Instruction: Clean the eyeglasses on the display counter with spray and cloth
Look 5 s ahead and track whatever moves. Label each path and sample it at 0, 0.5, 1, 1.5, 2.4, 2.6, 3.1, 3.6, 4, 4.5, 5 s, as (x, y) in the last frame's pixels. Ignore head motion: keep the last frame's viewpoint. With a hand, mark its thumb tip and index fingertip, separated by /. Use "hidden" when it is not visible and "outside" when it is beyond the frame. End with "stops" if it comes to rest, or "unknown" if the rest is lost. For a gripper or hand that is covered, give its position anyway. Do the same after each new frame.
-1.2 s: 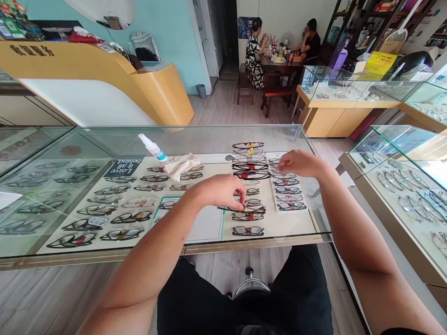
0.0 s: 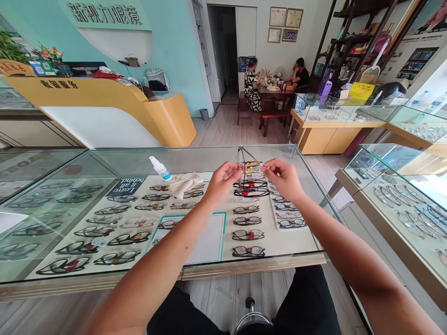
white spray bottle with blue label: (161, 168) (161, 168) (161, 168) (161, 168) (161, 168) (161, 168) (159, 167) (158, 165) (212, 165) (229, 176) (232, 178)
thin-framed eyeglasses with orange tag: (249, 165) (253, 168) (256, 173) (248, 166) (248, 169) (249, 169) (268, 160) (270, 157) (261, 161) (249, 173) (251, 170)
left hand: (244, 170)/(241, 171) (251, 175)/(246, 176) (256, 181)/(251, 181) (249, 174)/(244, 174) (252, 178)/(245, 177) (253, 181)/(245, 177) (175, 160)/(151, 149) (177, 157)/(166, 156) (199, 142)/(213, 165) (233, 161)/(236, 178) (235, 164)/(237, 180)
right hand: (261, 167)/(264, 172) (256, 174)/(261, 165) (260, 176)/(261, 155) (264, 174)/(262, 160) (246, 187)/(242, 174) (248, 187)/(243, 177) (261, 173)/(256, 165) (263, 170)/(258, 161) (256, 178)/(250, 173) (247, 186)/(240, 187) (252, 180)/(243, 179)

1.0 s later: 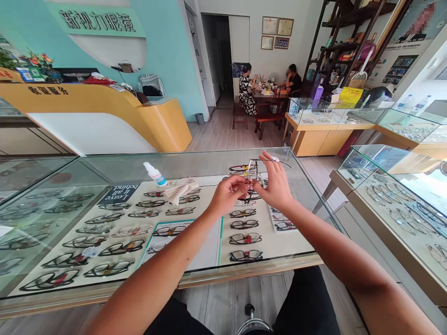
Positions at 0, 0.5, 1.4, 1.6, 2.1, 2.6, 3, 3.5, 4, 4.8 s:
white spray bottle with blue label: (155, 174) (155, 174) (155, 174) (155, 174) (154, 173) (153, 171) (208, 170) (224, 180) (227, 182) (186, 164)
thin-framed eyeglasses with orange tag: (251, 177) (244, 170) (244, 172) (245, 173) (263, 163) (265, 160) (257, 164) (245, 176) (247, 173) (256, 165)
left hand: (252, 185)/(247, 185) (245, 178)/(240, 178) (248, 182)/(241, 181) (249, 184)/(241, 181) (171, 165)/(146, 155) (172, 162)/(162, 162) (195, 148)/(209, 170) (228, 166)/(232, 182) (230, 168)/(233, 184) (191, 156)/(191, 162)
right hand: (255, 179)/(257, 158) (259, 178)/(257, 164) (242, 191)/(238, 178) (245, 190)/(239, 181) (256, 176)/(251, 168) (259, 174)/(254, 165) (251, 182)/(246, 176) (243, 189)/(237, 191) (247, 184)/(239, 183) (254, 175)/(247, 174)

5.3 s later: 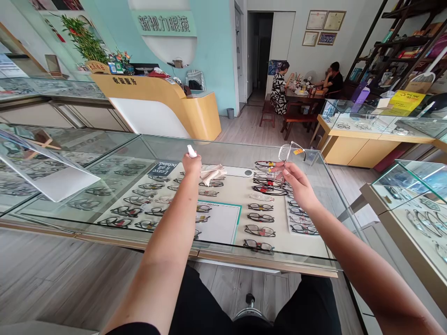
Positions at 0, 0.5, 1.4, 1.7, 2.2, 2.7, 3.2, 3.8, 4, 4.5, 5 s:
beige cleaning cloth: (213, 173) (213, 173) (213, 173) (218, 175) (218, 170) (231, 155) (282, 158) (275, 160) (275, 162) (278, 161) (278, 165)
thin-framed eyeglasses with orange tag: (285, 160) (285, 160) (286, 159) (286, 159) (285, 160) (287, 158) (276, 166) (274, 172) (273, 173) stops
left hand: (201, 154)/(197, 152) (195, 151)/(185, 142) (220, 174)/(219, 168) (219, 173)/(217, 171) (217, 156)/(213, 162) (220, 142)/(218, 149) (255, 153)/(246, 159) (267, 164)/(258, 165) (263, 160)/(264, 168) (269, 167)/(258, 156) (271, 167)/(269, 166)
right hand: (282, 169)/(275, 167) (282, 169)/(276, 167) (282, 168)/(277, 167) (281, 169)/(276, 168) (282, 169)/(277, 168) (283, 167)/(278, 168) (278, 172)/(268, 176) (273, 174)/(267, 186) (272, 175)/(265, 186) (271, 178)/(265, 190) (272, 179)/(267, 192)

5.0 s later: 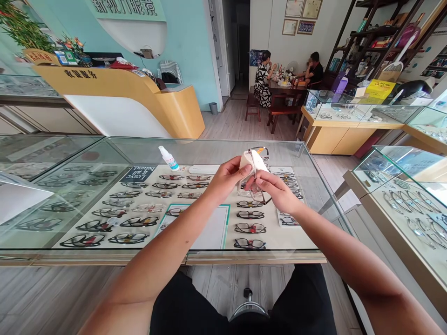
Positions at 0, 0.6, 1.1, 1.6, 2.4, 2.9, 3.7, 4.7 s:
beige cleaning cloth: (253, 166) (256, 168) (253, 170) (247, 175) (267, 146) (261, 159) stops
thin-framed eyeglasses with orange tag: (255, 174) (256, 176) (256, 178) (252, 182) (268, 157) (265, 162) stops
left hand: (252, 166)/(253, 164) (254, 170)/(256, 169) (259, 175)/(252, 172) (244, 158)/(247, 177) (272, 155)/(263, 148) (267, 161)/(258, 155) (255, 151)/(255, 157) (259, 156)/(257, 159)
right hand: (255, 178)/(251, 191) (257, 178)/(257, 190) (254, 180)/(254, 199) (251, 185)/(249, 203) (268, 154)/(264, 171) (263, 162)/(260, 177) (268, 160)/(265, 175) (269, 162)/(266, 178)

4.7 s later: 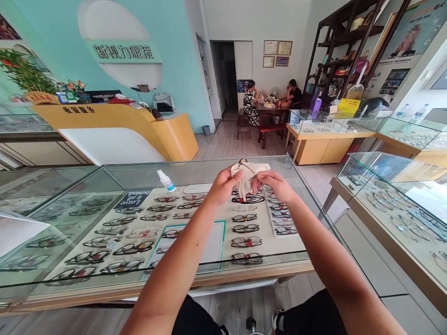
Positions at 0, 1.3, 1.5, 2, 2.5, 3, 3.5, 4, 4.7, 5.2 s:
beige cleaning cloth: (248, 175) (249, 175) (248, 179) (250, 175) (248, 175) (248, 176) (251, 181) (250, 191) (251, 186) (252, 186)
thin-framed eyeglasses with orange tag: (253, 178) (252, 180) (250, 181) (252, 179) (250, 179) (250, 178) (261, 163) (256, 166) stops
left hand: (245, 172)/(246, 175) (255, 180)/(250, 173) (250, 173)/(247, 177) (249, 176)/(250, 171) (254, 179)/(251, 174) (236, 163)/(241, 174) (244, 168)/(253, 177) (254, 174)/(259, 184) (252, 173)/(253, 186) (255, 173)/(258, 178)
right hand: (255, 176)/(254, 190) (251, 181)/(250, 196) (249, 183)/(250, 200) (254, 179)/(252, 194) (249, 182)/(249, 196) (250, 179)/(247, 194) (266, 166)/(257, 174) (261, 170)/(249, 174) stops

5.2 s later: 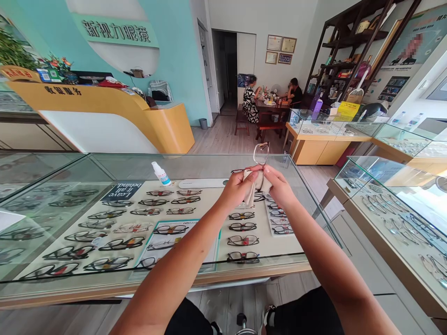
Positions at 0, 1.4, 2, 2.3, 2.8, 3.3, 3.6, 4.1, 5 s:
thin-framed eyeglasses with orange tag: (261, 164) (262, 164) (261, 165) (272, 159) (260, 165) (260, 166) (261, 167) (265, 165) (284, 168)
left hand: (260, 170)/(261, 176) (272, 188)/(266, 181) (257, 170)/(257, 184) (250, 163)/(256, 174) (263, 176)/(263, 183) (269, 181)/(265, 174) (264, 173)/(262, 174) (268, 181)/(267, 172) (246, 159)/(247, 167)
right hand: (264, 167)/(250, 172) (266, 167)/(257, 170) (263, 167)/(251, 171) (273, 160)/(263, 164) (266, 165)/(254, 168) (263, 165)/(254, 170) (260, 168)/(250, 174) (266, 165)/(256, 170) (281, 171)/(280, 179)

